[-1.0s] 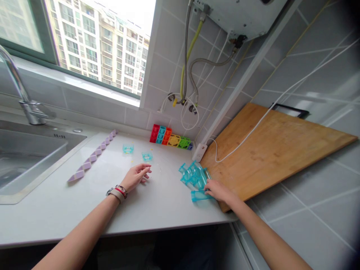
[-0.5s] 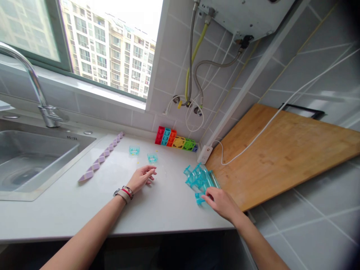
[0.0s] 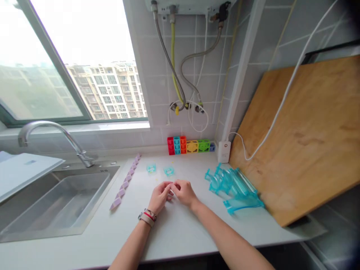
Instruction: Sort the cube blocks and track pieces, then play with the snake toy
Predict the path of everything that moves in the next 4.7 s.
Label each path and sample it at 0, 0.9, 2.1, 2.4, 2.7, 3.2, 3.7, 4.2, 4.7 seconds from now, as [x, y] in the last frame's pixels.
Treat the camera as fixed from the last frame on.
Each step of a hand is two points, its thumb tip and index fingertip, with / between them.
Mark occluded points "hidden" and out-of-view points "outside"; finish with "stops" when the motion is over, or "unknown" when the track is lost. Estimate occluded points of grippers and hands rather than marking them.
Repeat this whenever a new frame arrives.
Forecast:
purple snake toy: [128, 180] [128, 180] [128, 180] [128, 180] [128, 180] [128, 180] [128, 180] [129, 179] [136, 181]
small clear teal block: [169, 172] [170, 171] [153, 166] [154, 166] [158, 160] [164, 152] stops
left hand: [173, 184]/[174, 185] [168, 174]/[169, 172] [152, 165]/[153, 160] [154, 165]/[153, 162] [158, 160]/[157, 158] [164, 153]/[163, 151] [162, 152]/[160, 149] [137, 163]/[134, 161] [143, 170]/[141, 168]
right hand: [171, 183]/[172, 189] [172, 186]/[172, 190] [170, 190]/[170, 194] [169, 191]/[169, 195] [168, 192]/[168, 196] [167, 192]/[167, 196] [167, 194]/[167, 197] [168, 194]/[167, 197] [172, 185]/[173, 189]

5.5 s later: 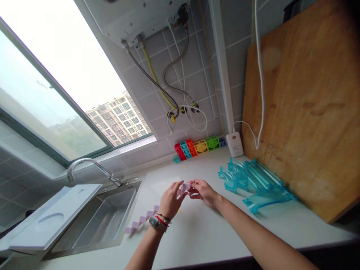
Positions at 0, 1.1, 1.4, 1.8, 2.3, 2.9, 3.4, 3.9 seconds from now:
purple snake toy: [160, 208] [157, 214] [152, 217] [148, 220] [151, 216] [150, 213] [152, 211] [157, 203]
left hand: [186, 193]/[186, 183] [192, 195]/[190, 188] [192, 194]/[188, 187] [189, 193]/[186, 186] [191, 194]/[188, 187] [188, 194]/[189, 190] [190, 198]/[192, 194] [191, 193]/[192, 194]
right hand: [189, 182]/[188, 187] [190, 182]/[196, 193] [191, 181]/[196, 193] [190, 186]/[192, 194] [190, 184]/[196, 192] [189, 189]/[194, 192] [192, 194]/[190, 192] [195, 179]/[195, 177]

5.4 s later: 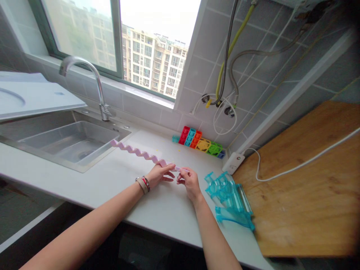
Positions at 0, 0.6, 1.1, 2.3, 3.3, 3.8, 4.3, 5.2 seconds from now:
purple snake toy: [151, 158] [158, 158] [157, 157] [145, 155] [152, 147] [156, 147] [164, 145] [155, 148]
left hand: [176, 165]/[176, 168] [175, 165]/[174, 169] [176, 165]/[171, 168] [171, 160]/[171, 170] [173, 165]/[167, 176] [178, 173]/[175, 174] [175, 183]/[171, 184] [176, 166]/[174, 167]
right hand: [181, 169]/[179, 170] [182, 172]/[180, 170] [176, 174]/[176, 170] [172, 174]/[172, 172] [174, 175]/[174, 171] [175, 173]/[172, 171] stops

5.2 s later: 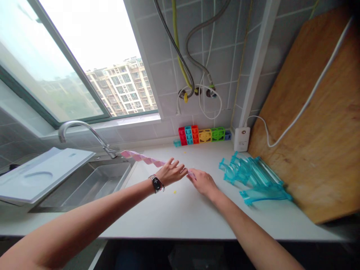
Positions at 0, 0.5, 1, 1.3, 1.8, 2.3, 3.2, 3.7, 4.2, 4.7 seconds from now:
purple snake toy: [157, 164] [158, 162] [157, 161] [156, 160] [161, 164] [166, 169] [156, 162] [154, 165] [155, 167] [156, 168]
left hand: [184, 170]/[183, 172] [184, 171]/[183, 173] [181, 171]/[182, 172] [181, 171]/[183, 171] [180, 173]/[183, 171] [182, 177]/[181, 169] [182, 174]/[182, 169] [182, 175]/[181, 171] stops
right hand: [188, 175]/[188, 174] [188, 174]/[190, 177] [186, 174]/[189, 179] [186, 174]/[190, 180] [186, 175]/[189, 182] [188, 178]/[185, 182] [185, 174]/[187, 180] [186, 173]/[188, 180] [186, 173]/[187, 180] [185, 175]/[186, 177]

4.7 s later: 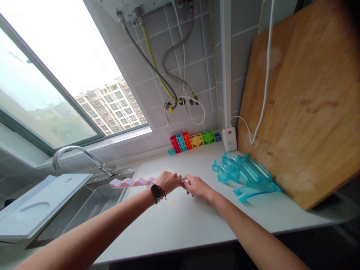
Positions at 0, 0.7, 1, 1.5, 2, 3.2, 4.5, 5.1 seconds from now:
purple snake toy: [151, 181] [154, 175] [158, 182] [160, 166] [173, 169] [180, 166] [183, 187] [182, 187]
left hand: [180, 183]/[177, 182] [177, 188]/[172, 184] [173, 196]/[168, 190] [173, 187]/[173, 180] [178, 173]/[176, 173] [173, 164]/[174, 156] [183, 179]/[181, 187] [178, 175]/[182, 189]
right hand: [180, 184]/[182, 186] [181, 186]/[180, 188] [179, 195]/[176, 191] [180, 190]/[180, 182] [178, 186]/[181, 186] [184, 183]/[183, 181] [185, 188]/[184, 199] [181, 186]/[183, 190]

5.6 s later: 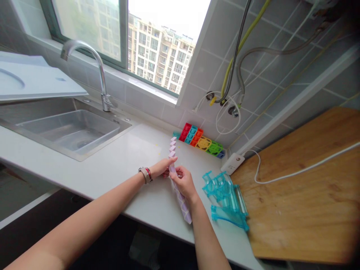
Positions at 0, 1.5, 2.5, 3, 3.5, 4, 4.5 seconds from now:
purple snake toy: [174, 178] [176, 179] [177, 182] [176, 183] [178, 183] [181, 176] [180, 174]
left hand: [178, 158]/[169, 170] [180, 165]/[174, 171] [179, 158]/[169, 169] [178, 155]/[169, 168] [177, 154]/[174, 166] [177, 159]/[181, 160] [178, 159]/[175, 166]
right hand: [171, 174]/[171, 174] [172, 171]/[171, 177] [172, 171]/[175, 172] [171, 172]/[173, 172] [173, 169]/[173, 170] [183, 167]/[177, 175] [183, 165]/[173, 169]

